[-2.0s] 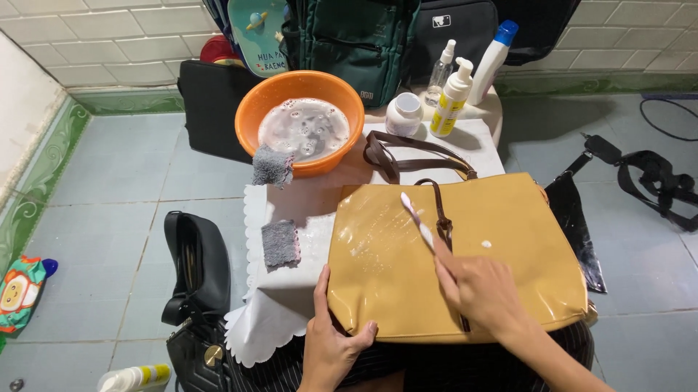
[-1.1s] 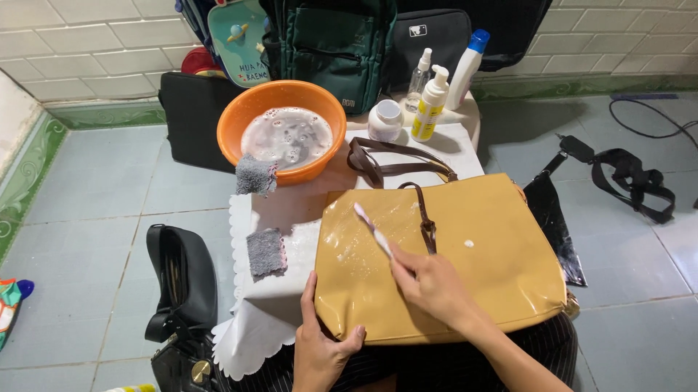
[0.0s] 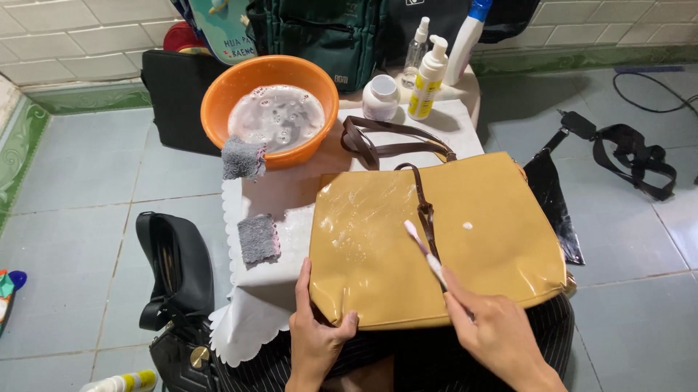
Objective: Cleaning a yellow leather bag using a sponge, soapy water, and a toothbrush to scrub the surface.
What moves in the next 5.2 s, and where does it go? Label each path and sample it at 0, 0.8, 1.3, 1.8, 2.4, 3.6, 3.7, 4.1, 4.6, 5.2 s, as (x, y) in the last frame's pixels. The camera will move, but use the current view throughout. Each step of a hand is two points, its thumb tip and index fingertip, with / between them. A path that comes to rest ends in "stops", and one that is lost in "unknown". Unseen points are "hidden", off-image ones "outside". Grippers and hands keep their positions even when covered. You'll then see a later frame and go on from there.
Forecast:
pink and white toothbrush: (430, 257) (427, 210) (377, 260) (352, 293) (354, 277) (376, 302) (389, 275) (385, 298) (353, 307) (393, 304)
right hand: (447, 314)/(440, 286) (437, 252)/(441, 219) (413, 289)/(392, 261) (400, 312)/(374, 287) (397, 290)/(373, 276) (423, 319)/(397, 300) (425, 323)/(400, 302) (430, 328)/(404, 299) (404, 329)/(371, 316) (437, 354)/(403, 329)

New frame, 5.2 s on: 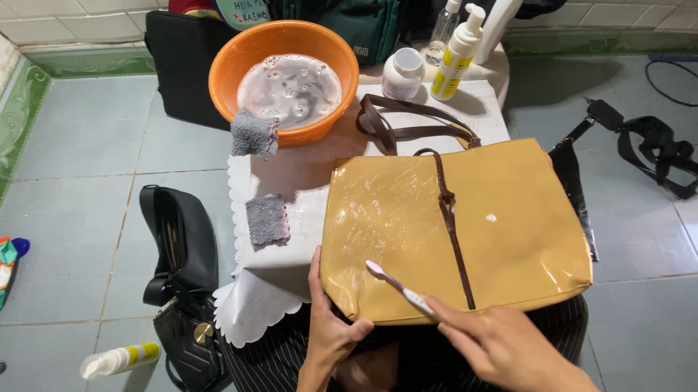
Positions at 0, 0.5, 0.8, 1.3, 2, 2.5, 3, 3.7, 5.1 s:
pink and white toothbrush: (408, 293) (406, 317) (404, 315) (379, 307) (400, 217) (383, 187) (365, 188) (413, 257) (429, 298)
left hand: (376, 318)/(320, 246) (362, 306)/(319, 253) (363, 306)/(320, 254) (361, 308)/(321, 254) (364, 306)/(321, 254) (366, 304)/(324, 256) (366, 304)/(323, 256) (366, 305)/(323, 257) (372, 310)/(337, 266)
right hand: (452, 347)/(418, 320) (453, 351)/(439, 310) (452, 350)/(433, 314) (424, 344)/(404, 311) (418, 260)/(403, 230) (399, 227)/(389, 194) (388, 223)/(378, 193) (457, 289)/(436, 259) (453, 355)/(439, 316)

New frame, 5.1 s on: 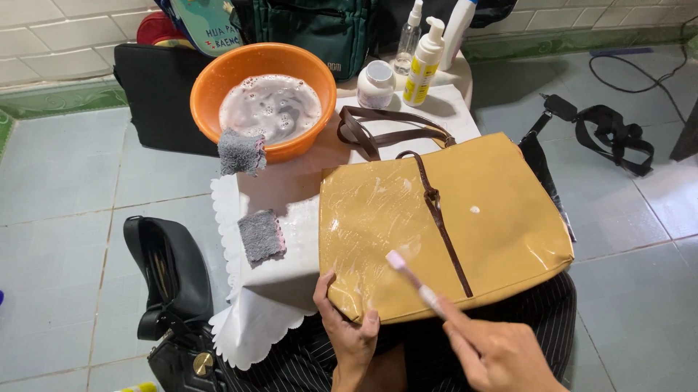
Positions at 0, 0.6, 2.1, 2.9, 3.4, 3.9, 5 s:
pink and white toothbrush: (425, 292) (441, 289) (469, 316) (445, 287) (436, 279) (424, 230) (361, 214)
right hand: (456, 343)/(437, 308) (471, 340)/(457, 302) (494, 368)/(488, 333) (482, 324)/(463, 285) (472, 314)/(455, 278) (444, 270)/(429, 228) (389, 235)/(377, 211)

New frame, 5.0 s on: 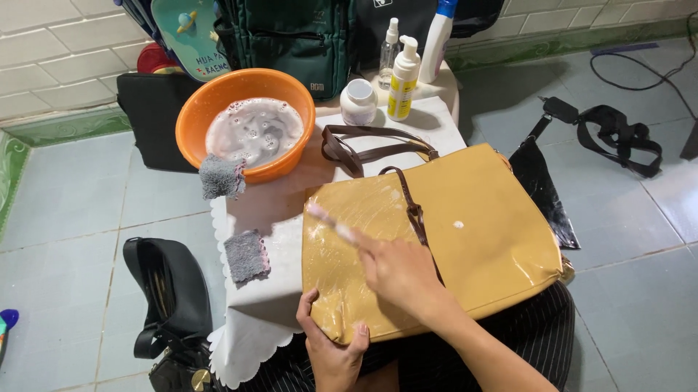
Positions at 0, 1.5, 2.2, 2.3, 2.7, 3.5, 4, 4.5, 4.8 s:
pink and white toothbrush: (342, 231) (398, 238) (399, 302) (400, 287) (422, 299) (381, 254) (478, 233) (484, 224) (497, 199)
right hand: (370, 251)/(359, 227) (427, 261)/(409, 234) (440, 327)/(416, 294) (438, 328)/(412, 292) (452, 334)/(439, 286) (409, 282)/(386, 249) (487, 281)/(479, 241) (505, 262)/(496, 232) (499, 242)/(489, 212)

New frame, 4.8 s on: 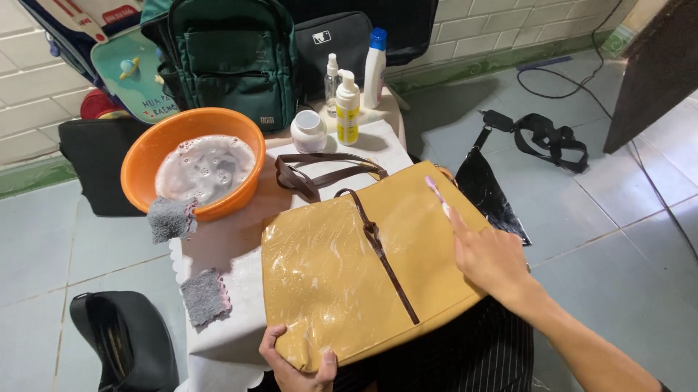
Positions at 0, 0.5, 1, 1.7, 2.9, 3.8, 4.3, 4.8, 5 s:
pink and white toothbrush: (446, 208) (413, 215) (382, 226) (451, 215) (452, 221) (437, 215) (422, 207) (422, 269) (454, 241)
right hand: (453, 248)/(441, 221) (437, 239)/(423, 210) (411, 237)/(388, 207) (459, 257)/(449, 223) (462, 263)/(455, 229) (443, 251)/(442, 216) (435, 242)/(429, 212) (448, 303)/(439, 266) (460, 284)/(452, 237)

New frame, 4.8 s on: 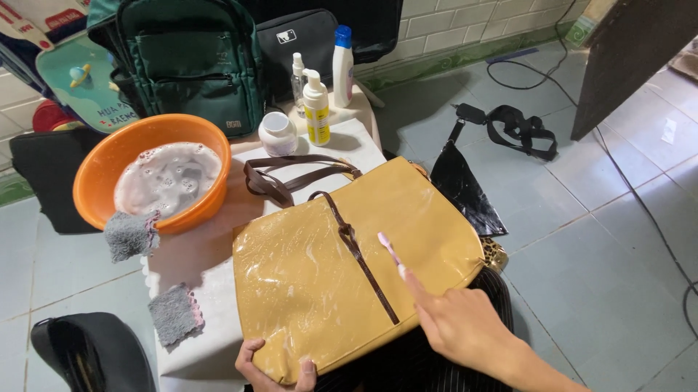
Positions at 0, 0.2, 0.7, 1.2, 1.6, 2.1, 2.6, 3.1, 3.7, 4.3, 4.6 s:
pink and white toothbrush: (401, 268) (431, 237) (396, 274) (415, 250) (389, 290) (382, 322) (349, 333) (350, 255) (326, 345) (397, 361) (416, 313)
left hand: (302, 362)/(263, 344) (302, 362)/(264, 343) (302, 363)/(264, 344) (300, 370)/(263, 347) (302, 367)/(264, 347) (309, 365)/(267, 344) (314, 366)/(267, 341) (317, 365)/(266, 341) (318, 362)/(267, 338) (313, 366)/(264, 339) (307, 365)/(260, 337)
right hand: (429, 300)/(419, 263) (439, 279)/(429, 233) (429, 296)/(405, 254) (434, 284)/(427, 253) (422, 322)/(400, 282) (420, 353)/(402, 308) (392, 339)/(357, 315) (376, 297)/(342, 267) (372, 367)/(341, 334) (438, 379)/(415, 349) (448, 340)/(425, 306)

